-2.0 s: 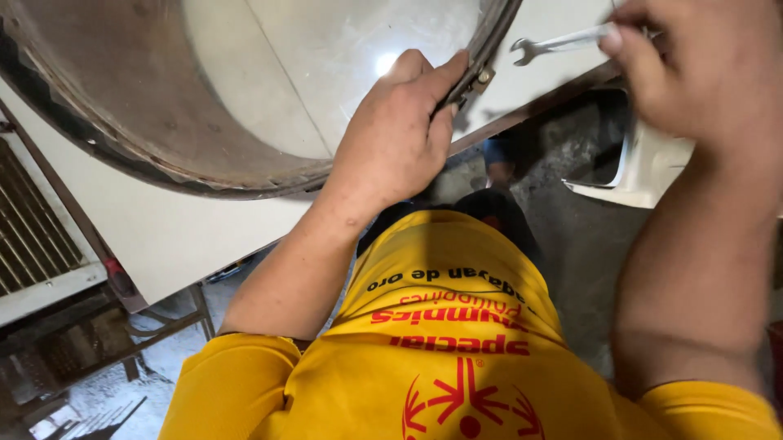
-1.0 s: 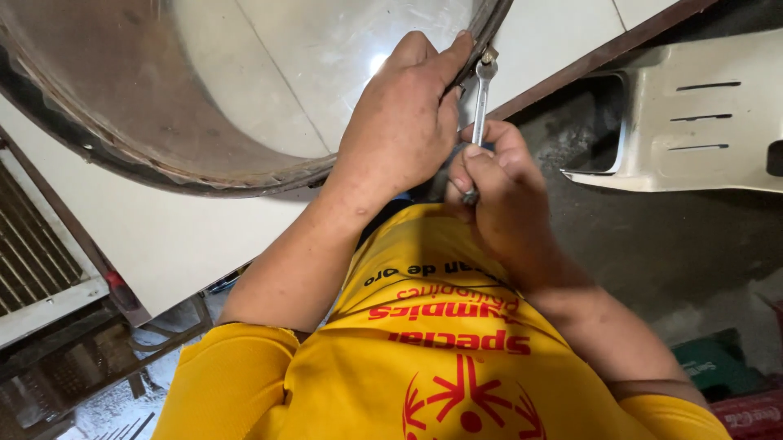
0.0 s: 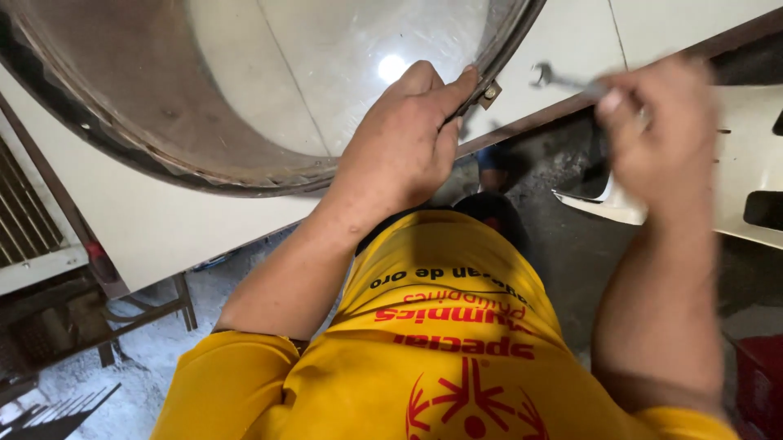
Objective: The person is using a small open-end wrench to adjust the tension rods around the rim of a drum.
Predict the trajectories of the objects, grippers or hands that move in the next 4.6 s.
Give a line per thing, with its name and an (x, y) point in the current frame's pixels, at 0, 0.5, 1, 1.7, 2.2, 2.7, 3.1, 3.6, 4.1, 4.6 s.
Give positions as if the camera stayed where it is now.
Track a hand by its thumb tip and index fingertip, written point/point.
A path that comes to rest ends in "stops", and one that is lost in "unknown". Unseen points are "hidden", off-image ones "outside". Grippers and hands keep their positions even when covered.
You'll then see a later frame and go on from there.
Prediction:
small silver open-end wrench: (575, 83) (503, 130) (500, 137) (484, 133) (526, 97) (527, 83) (532, 92) (538, 102) (499, 127) (491, 123)
right hand: (599, 97)/(598, 88) (513, 165)/(506, 149) (505, 176)/(503, 156) (474, 166)/(461, 157) (541, 113)/(528, 107) (549, 89)/(546, 78) unknown

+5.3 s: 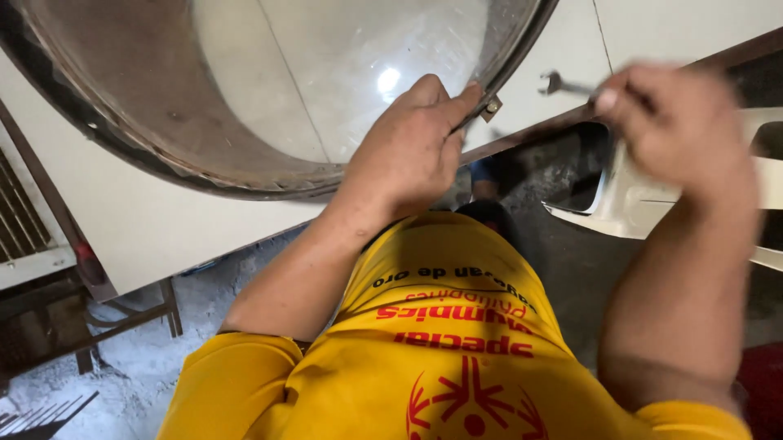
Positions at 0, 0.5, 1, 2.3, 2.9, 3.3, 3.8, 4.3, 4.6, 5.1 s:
small silver open-end wrench: (577, 89) (512, 137) (501, 142) (501, 137) (495, 138) (526, 106) (504, 138) (495, 138) (496, 140) (477, 167)
right hand: (591, 101)/(596, 108) (516, 162)/(507, 163) (503, 165)/(488, 174) (505, 160)/(493, 181) (498, 160)/(487, 175) (543, 114)/(540, 120) (515, 157)/(508, 161) (495, 166)/(489, 158) (495, 166)/(486, 162) (477, 164)/(466, 164)

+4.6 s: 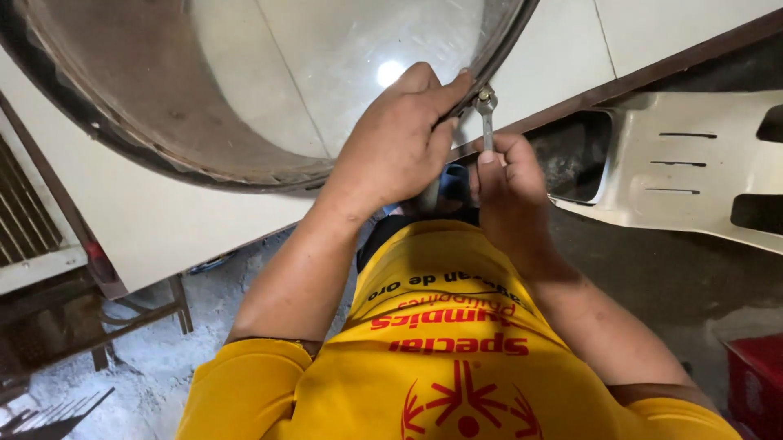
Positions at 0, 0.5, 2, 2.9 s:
small silver open-end wrench: (488, 128) (470, 156) (509, 92) (502, 112)
right hand: (488, 154)/(479, 151) (469, 152)/(458, 153) (517, 98)/(513, 105) (518, 131)/(505, 131)

